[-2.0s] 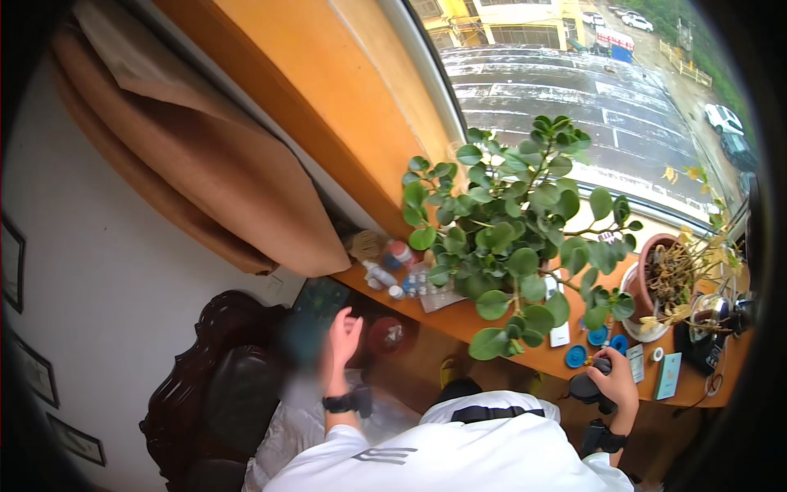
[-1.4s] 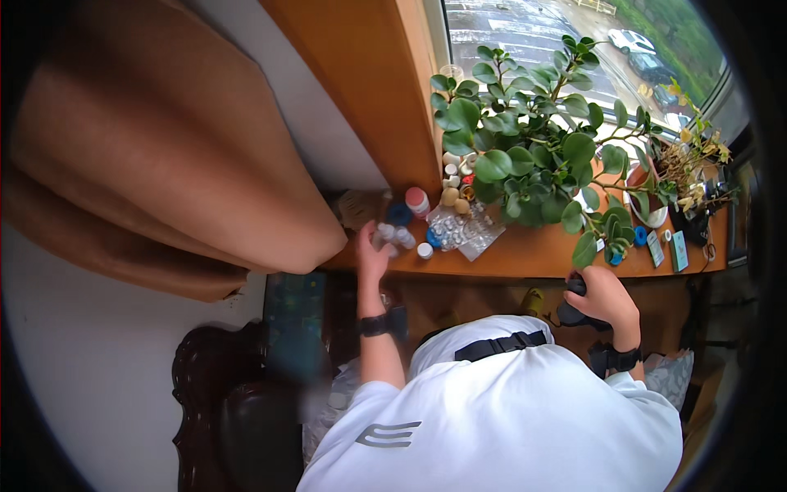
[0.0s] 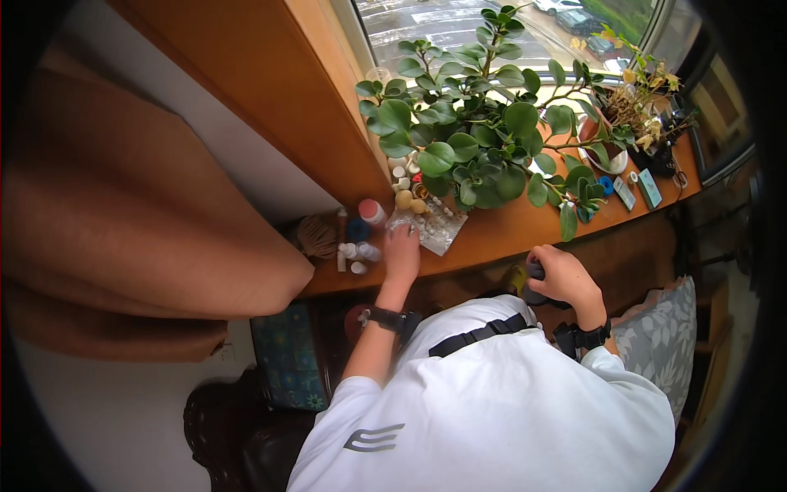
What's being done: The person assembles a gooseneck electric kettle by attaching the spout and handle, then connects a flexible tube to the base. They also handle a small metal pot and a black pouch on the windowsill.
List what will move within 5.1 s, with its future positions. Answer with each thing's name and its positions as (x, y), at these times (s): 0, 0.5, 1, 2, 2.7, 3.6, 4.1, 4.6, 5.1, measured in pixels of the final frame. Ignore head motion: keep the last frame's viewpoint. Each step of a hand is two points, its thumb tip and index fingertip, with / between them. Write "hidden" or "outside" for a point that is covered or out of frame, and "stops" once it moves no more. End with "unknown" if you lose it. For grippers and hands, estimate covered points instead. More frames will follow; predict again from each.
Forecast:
dark grey cloth: (535, 285) (541, 288) (536, 288) (490, 221) hidden (518, 244) (632, 228) (675, 220) (726, 215)
silver pill blister pack: (411, 226) (413, 221) (429, 208) hidden hidden hidden hidden hidden hidden
left hand: (414, 243)/(417, 230) (398, 230)/(400, 215) (416, 230)/(418, 220) (409, 332)/(409, 325) (468, 367)/(466, 369) (515, 384)/(510, 388) (583, 277)/(580, 253) (671, 234)/(664, 228) (695, 184)/(694, 177)
right hand: (533, 282)/(535, 262) (539, 281)/(540, 264) (535, 281)/(536, 264) (505, 246)/(505, 225) (661, 214)/(660, 211) (527, 249)/(523, 244) (633, 215)/(638, 197) (675, 224)/(681, 199) (729, 205)/(729, 193)

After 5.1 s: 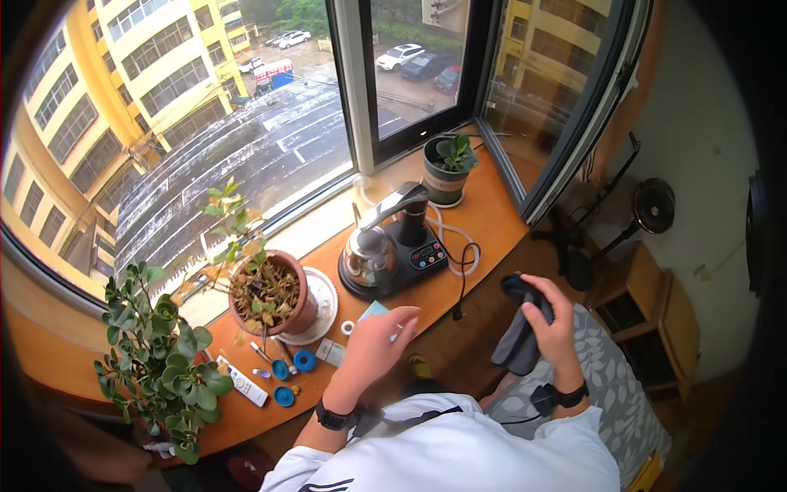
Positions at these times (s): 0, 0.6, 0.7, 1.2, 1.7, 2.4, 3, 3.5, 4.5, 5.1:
dark grey cloth: (520, 330) (560, 172) (570, 170) (575, 192) (597, 197) (608, 217) hidden hidden hidden hidden
chrome swivel faucet arm of the kettle base: (391, 204) (391, 204) (391, 204) (391, 204) (391, 204) (391, 206) (370, 223) (371, 228) (368, 230) (361, 234)
dark-framed window sash: (547, 92) (548, 104) (550, 106) (550, 114) (566, 119) (579, 110) (556, 69) stops
left hand: (414, 326)/(415, 312) (301, 375)/(302, 370) (304, 368)/(305, 362) (335, 329)/(334, 323) (334, 265)/(316, 251) (351, 243)/(338, 230) (363, 234)/(356, 228) (371, 234)/(366, 228) (363, 239)/(360, 233) (363, 235)/(359, 229)
right hand: (526, 307)/(526, 280) (558, 172)/(561, 152) (571, 172)/(573, 154) (581, 173)/(580, 157) (608, 181)/(607, 165) (612, 182)/(618, 175) (420, 207)/(414, 190) (417, 209)/(414, 199) (396, 228)/(387, 212) (394, 214)/(384, 205)

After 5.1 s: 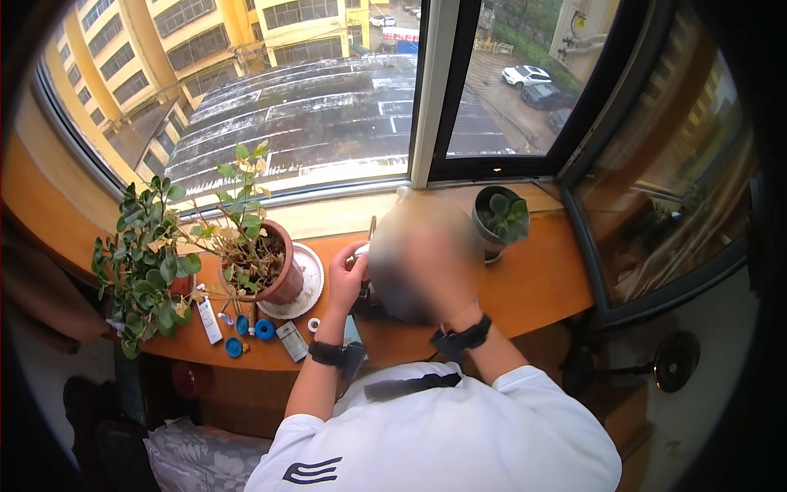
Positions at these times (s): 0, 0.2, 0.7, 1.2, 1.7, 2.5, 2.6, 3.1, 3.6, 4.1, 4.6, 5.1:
dark grey cloth: hidden (493, 291) (454, 266) (425, 288) (418, 289) (428, 296) (432, 289) (426, 285) (451, 301) (372, 244) (376, 254) (379, 251)
chrome swivel faucet arm of the kettle base: (363, 252) (367, 249) (408, 242) (408, 241) (405, 241) (409, 242) (403, 242) (408, 241) (404, 241) (424, 238) stops
left hand: (368, 253)/(369, 243) (372, 250)/(374, 242) (371, 251)/(372, 242) (372, 252)/(374, 243) (370, 253)/(369, 243) (365, 250)/(367, 241) (358, 251)/(360, 243) (354, 248)/(357, 241) (348, 246)/(350, 237) (339, 259)/(334, 244) (372, 294)/(351, 255) (371, 291)/(352, 250)
right hand: (405, 249)/(401, 235) (473, 249)/(472, 242) (445, 271)/(435, 260) (436, 292)/(421, 278) (429, 285)/(419, 268) (443, 270)/(447, 252) (444, 255)/(448, 234) (443, 256)/(436, 241) (441, 260)/(437, 249) (384, 266)/(380, 240) (388, 257)/(382, 243) (389, 259)/(376, 241)

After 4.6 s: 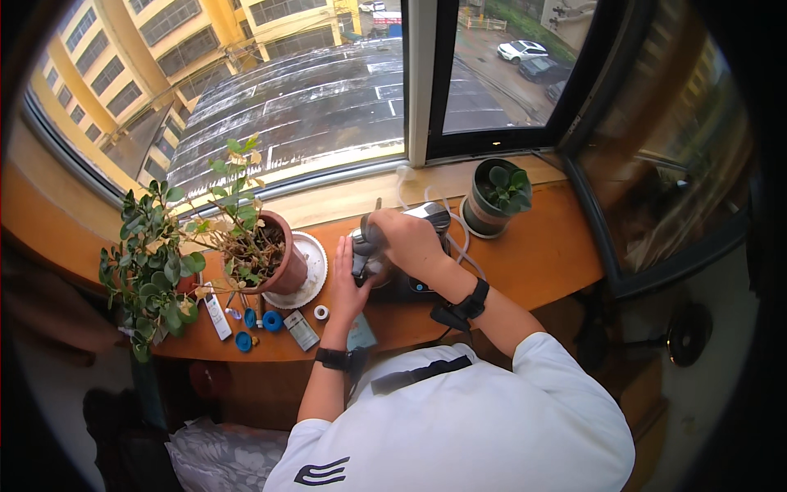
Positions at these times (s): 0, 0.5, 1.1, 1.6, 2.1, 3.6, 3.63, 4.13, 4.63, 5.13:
dark grey cloth: (373, 235) (375, 232) (401, 227) (439, 239) (449, 234) (463, 261) (464, 260) (466, 235) (388, 233) (414, 239)
chrome swivel faucet arm of the kettle base: (423, 214) (422, 214) (374, 209) (397, 193) (404, 197) (433, 188) (434, 189) (401, 203) (410, 221) (385, 224)
left hand: (374, 276)/(349, 239) (373, 274)/(350, 233) (366, 278)/(357, 277) (365, 277)/(358, 279) (362, 277)/(355, 283) (361, 277)/(356, 283) (361, 277)/(356, 283) (362, 277)/(355, 281) (363, 277)/(358, 283) (363, 282)/(351, 278)
right hand: (385, 237)/(378, 224) (387, 239)/(372, 223) (394, 239)/(396, 211) (419, 218)/(443, 203) (432, 226)/(447, 193) (443, 239)/(469, 210) (440, 236)/(466, 205) (435, 226)/(425, 193) (390, 244)/(381, 221) (411, 239)/(410, 210)

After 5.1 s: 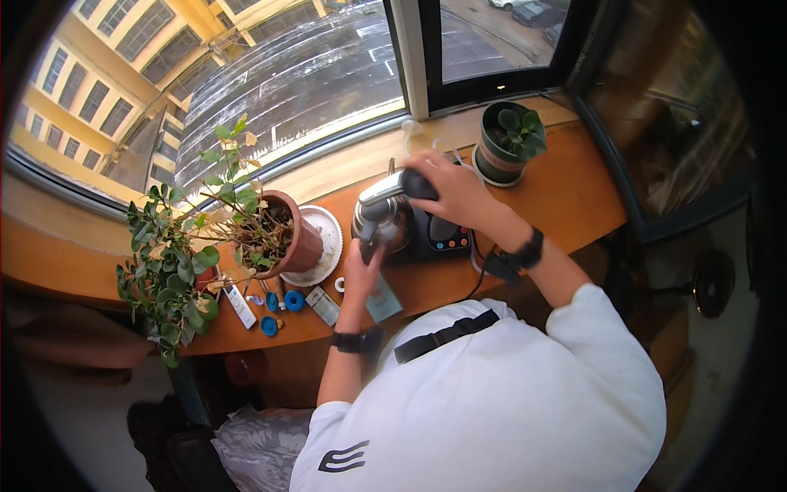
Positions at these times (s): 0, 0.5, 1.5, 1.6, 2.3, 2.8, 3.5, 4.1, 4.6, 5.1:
dark grey cloth: (425, 197) (380, 194) (497, 245) (496, 247) (483, 248) (455, 246) (466, 257) (485, 253) (485, 262) (480, 267)
steel gooseneck kettle: (382, 225) (395, 230) (385, 224) (384, 225) (396, 263) (452, 251) (446, 250) (455, 240) (461, 235) (459, 231)
chrome swivel faucet arm of the kettle base: (391, 186) (431, 168) (411, 185) stops
left hand: (380, 248)/(367, 246) (382, 216)/(365, 188) (381, 236)/(359, 239) (382, 237)/(362, 244) (385, 283)/(372, 286) (435, 265)/(425, 264) (435, 266)/(423, 266) (434, 244)/(427, 242) (442, 235)/(430, 239) (442, 233)/(429, 238)
right hand: (423, 197)/(417, 167) (397, 199)/(393, 186) (492, 213)/(490, 207) (491, 218)/(488, 213) (475, 237)/(473, 218) (460, 253)/(451, 241) (468, 236)/(462, 228) (479, 256)/(473, 247) (468, 284)/(460, 280) (467, 260)/(460, 253)

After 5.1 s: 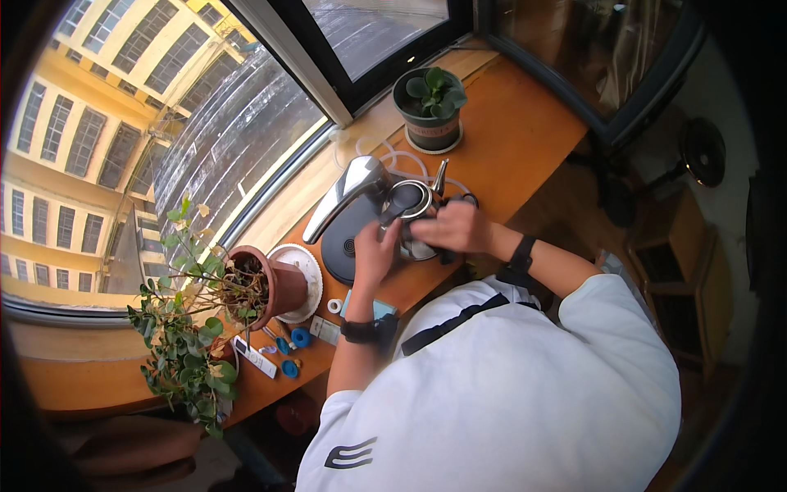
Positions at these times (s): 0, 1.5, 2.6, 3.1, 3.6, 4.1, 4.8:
dark grey cloth: (448, 240) (463, 231) (525, 204) (529, 246) (546, 170) (508, 158) (502, 161)
steel gooseneck kettle: (413, 214) (413, 224) (517, 158) (492, 143) (492, 143) (486, 134) (484, 133)
left hand: (398, 223)/(390, 232) (387, 236)/(385, 239) (433, 221)/(424, 198) (420, 283)/(418, 268) (481, 232)/(466, 191) (487, 171)/(465, 140) (483, 172)/(464, 138)
right hand: (433, 238)/(422, 234) (455, 215)/(453, 195) (545, 163)/(548, 166) (531, 216)/(543, 206) (559, 151)/(565, 140) (506, 156)/(508, 137) (504, 176)/(495, 166)

